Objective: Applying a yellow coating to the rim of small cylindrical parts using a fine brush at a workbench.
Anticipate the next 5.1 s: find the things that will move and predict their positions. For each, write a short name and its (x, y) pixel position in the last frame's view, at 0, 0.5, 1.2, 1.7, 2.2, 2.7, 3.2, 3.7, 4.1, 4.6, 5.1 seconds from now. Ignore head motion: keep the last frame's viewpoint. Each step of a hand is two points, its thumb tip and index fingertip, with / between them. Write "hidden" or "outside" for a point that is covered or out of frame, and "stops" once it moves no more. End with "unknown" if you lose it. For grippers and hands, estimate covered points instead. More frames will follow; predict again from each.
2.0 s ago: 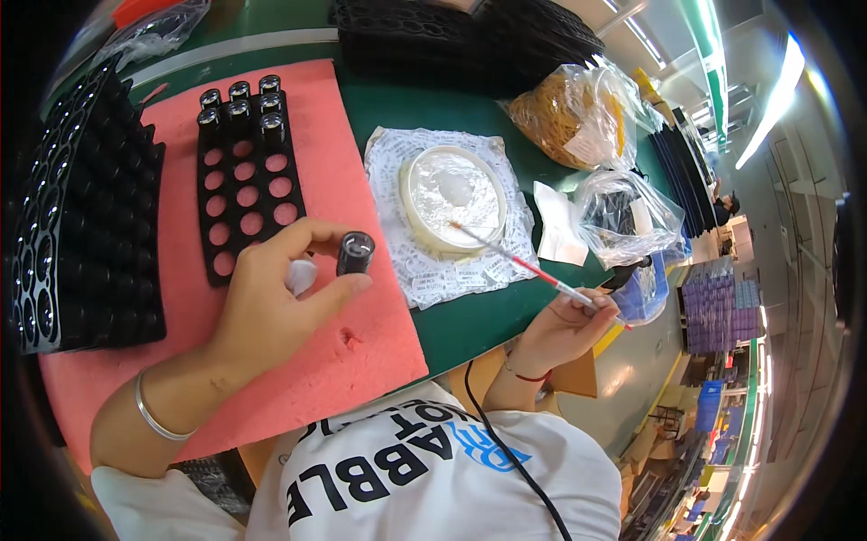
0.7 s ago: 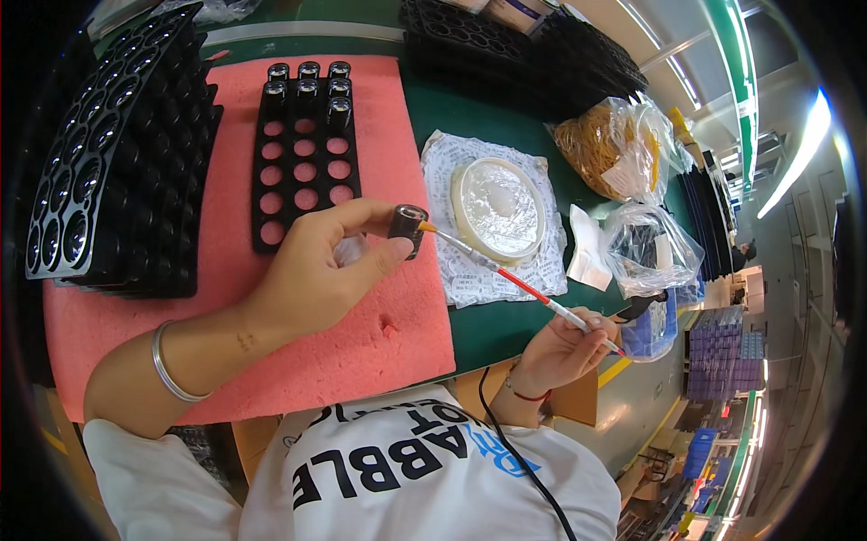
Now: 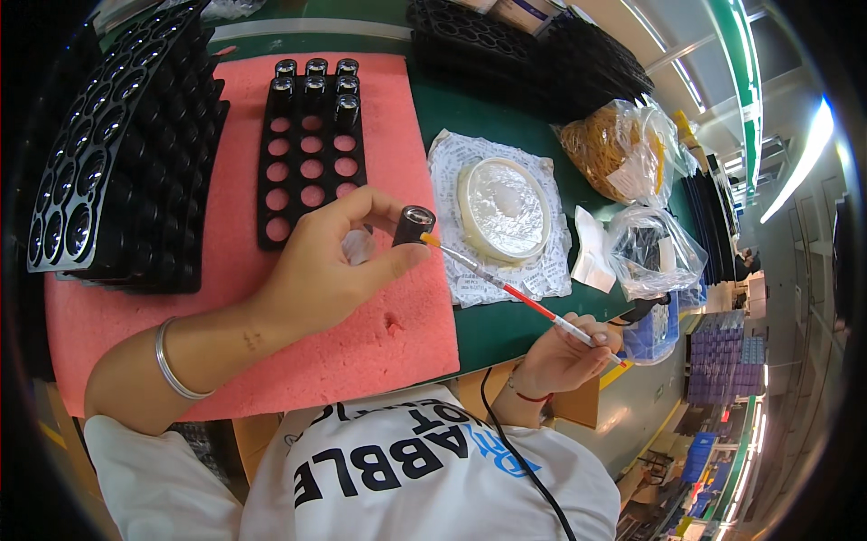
fine brush with red and white handle: (526, 300) (529, 288) (532, 301) (532, 291) (534, 288) (540, 284) (535, 284) (529, 294) (528, 295) (530, 300) (544, 291)
small black cylindrical part: (413, 227) (415, 227) (416, 226) (415, 227) (421, 233) (417, 226) (280, 35) outside stops
left hand: (419, 254)/(414, 231) (414, 251)/(415, 229) (421, 256)/(417, 232) (417, 253)/(414, 232) (415, 246)/(431, 222) (422, 247)/(424, 228) (250, 134)/(225, 14) (182, 8)/outside (178, 9)/outside (162, 14)/outside (352, 137)/(319, 129)

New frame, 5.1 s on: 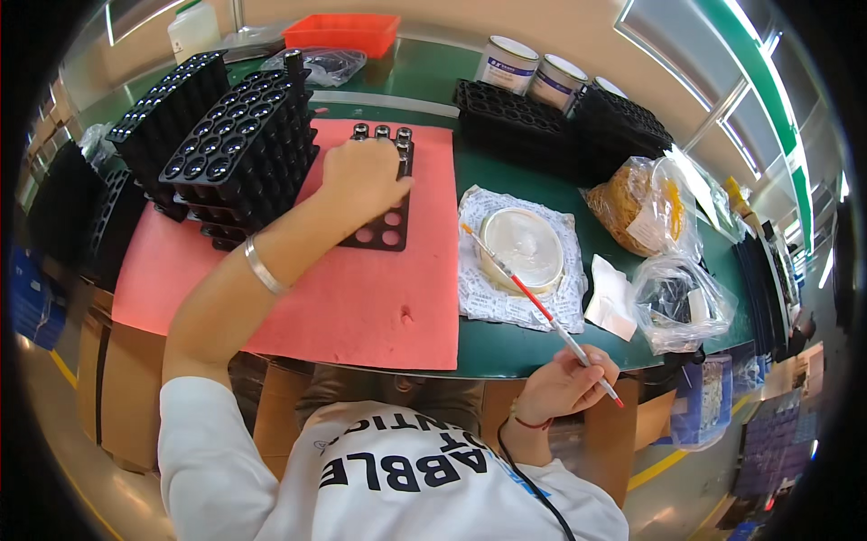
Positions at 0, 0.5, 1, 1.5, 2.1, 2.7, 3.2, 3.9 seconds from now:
fine brush with red and white handle: (545, 312) (573, 302) (581, 331) (589, 306) (579, 303) (534, 313) (538, 312) (532, 317)
small black cylindrical part: (404, 168) (406, 174) (413, 253) (429, 254) (429, 255) (427, 248) stops
left hand: (402, 180)/(380, 172) (411, 187)/(404, 167) (407, 266)/(413, 245) (427, 272)/(428, 255) (433, 274)/(428, 264) (432, 271)/(426, 258) (429, 267)/(436, 252) (432, 270)/(425, 251)
right hand: (602, 374)/(596, 358) (617, 375)/(608, 353) (625, 385)/(615, 364) (650, 363)/(633, 345) (636, 357)/(625, 347) (610, 367)/(598, 353) (607, 364)/(597, 349) (608, 372)/(597, 358)

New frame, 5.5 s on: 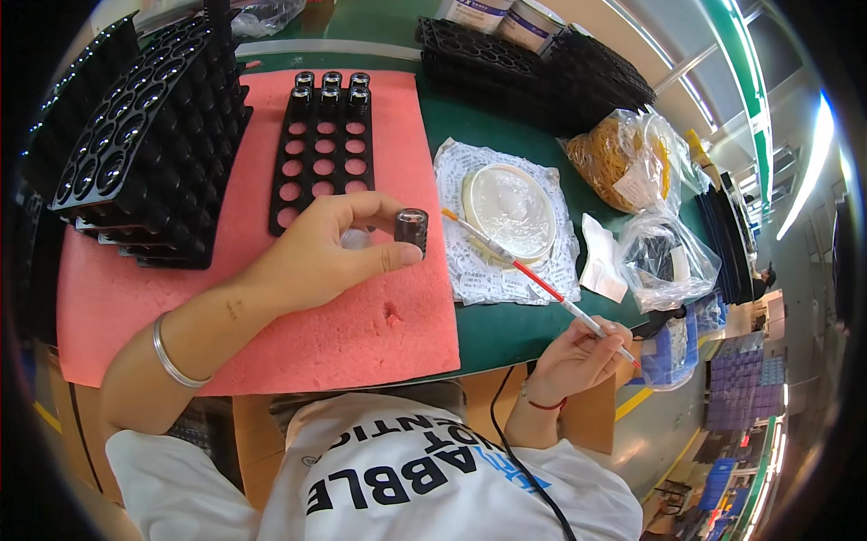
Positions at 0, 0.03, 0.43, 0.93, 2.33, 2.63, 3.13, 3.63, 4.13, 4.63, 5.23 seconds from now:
fine brush with red and white handle: (542, 284) (543, 283) (540, 297) (543, 289) (549, 290) (543, 289) (550, 293) (554, 288) (574, 282) (591, 300) (575, 298)
small black cylindrical part: (410, 231) (411, 232) (408, 224) (405, 229) (193, 9) (186, 13) (186, 13) (186, 13) (186, 13) (186, 13) hidden
small black cylindrical part: (301, 101) (301, 101) (301, 101) (301, 101) (301, 101) (301, 101) (301, 101) (301, 101) (302, 108) (405, 221) (394, 278)
left hand: (417, 256)/(414, 237) (417, 256)/(414, 236) (416, 258)/(408, 234) (418, 264)/(407, 233) (194, 17)/(188, 15) outside (311, 117)/(283, 82) (307, 101)/(275, 92) (310, 100)/(279, 88) (393, 218)/(384, 189) (383, 294)/(397, 264)
right hand: (626, 344)/(608, 328) (627, 344)/(609, 328) (620, 355)/(608, 342) (620, 362)/(607, 347) (615, 355)/(605, 337) (613, 352)/(601, 334) (612, 350)/(599, 333) (610, 339)/(597, 327) (621, 339)/(609, 325) (633, 345)/(619, 329) (636, 355)/(615, 343)

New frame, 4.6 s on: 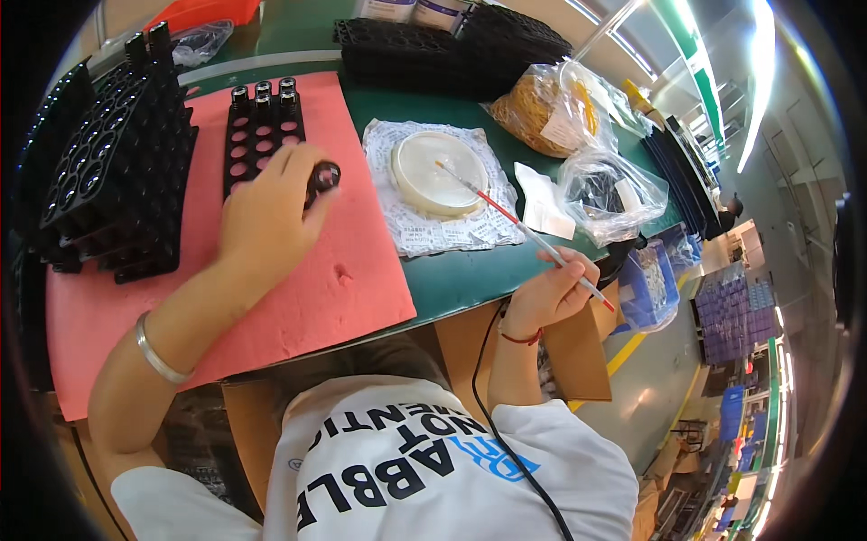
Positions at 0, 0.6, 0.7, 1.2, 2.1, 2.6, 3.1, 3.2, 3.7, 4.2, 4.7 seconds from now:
fine brush with red and white handle: (528, 231) (514, 235) (522, 229) (512, 224) (504, 229) (487, 246) (482, 242) (482, 242) (492, 236) (477, 247) (481, 245)
small black cylindrical part: (322, 180) (327, 238) (326, 236) (321, 217) stops
left hand: (321, 190)/(308, 166) (326, 262)/(332, 229) (328, 257)/(332, 226) (334, 243)/(327, 219) (345, 243)/(326, 223) (343, 246)/(327, 227) (339, 244)/(330, 224) (336, 244)/(331, 222) (335, 241)/(333, 218) (341, 248)/(329, 226) (335, 243)/(336, 219)
right hand: (581, 263)/(565, 253) (589, 273)/(565, 267) (599, 272)/(572, 266) (588, 263)/(567, 257) (585, 286)/(562, 282) (574, 290)/(560, 285) (569, 282)/(556, 278) (568, 281)/(555, 276) (575, 277)/(562, 276) (565, 288)/(556, 275) (567, 276)/(553, 270)

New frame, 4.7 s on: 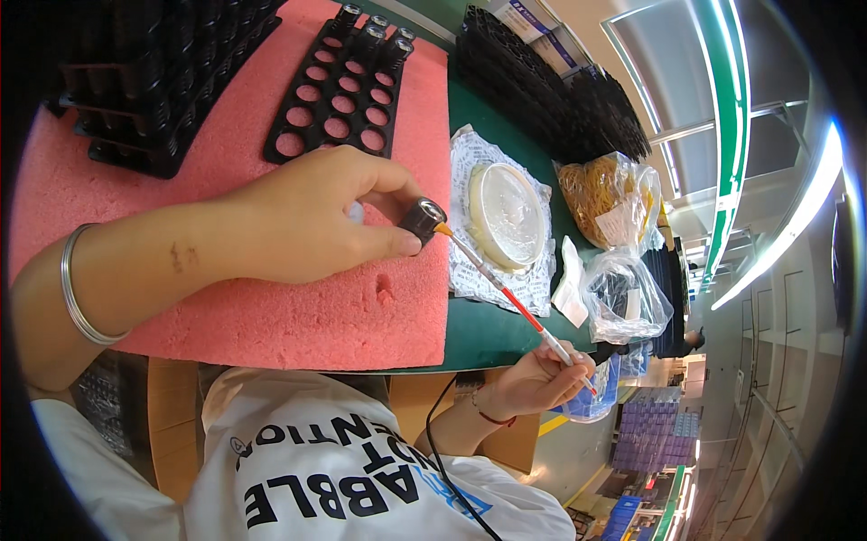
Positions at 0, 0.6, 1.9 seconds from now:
small black cylindrical part: (423, 220) (421, 220) (474, 199)
left hand: (407, 251)/(415, 221) (415, 256)/(407, 218) (428, 215)/(472, 152)

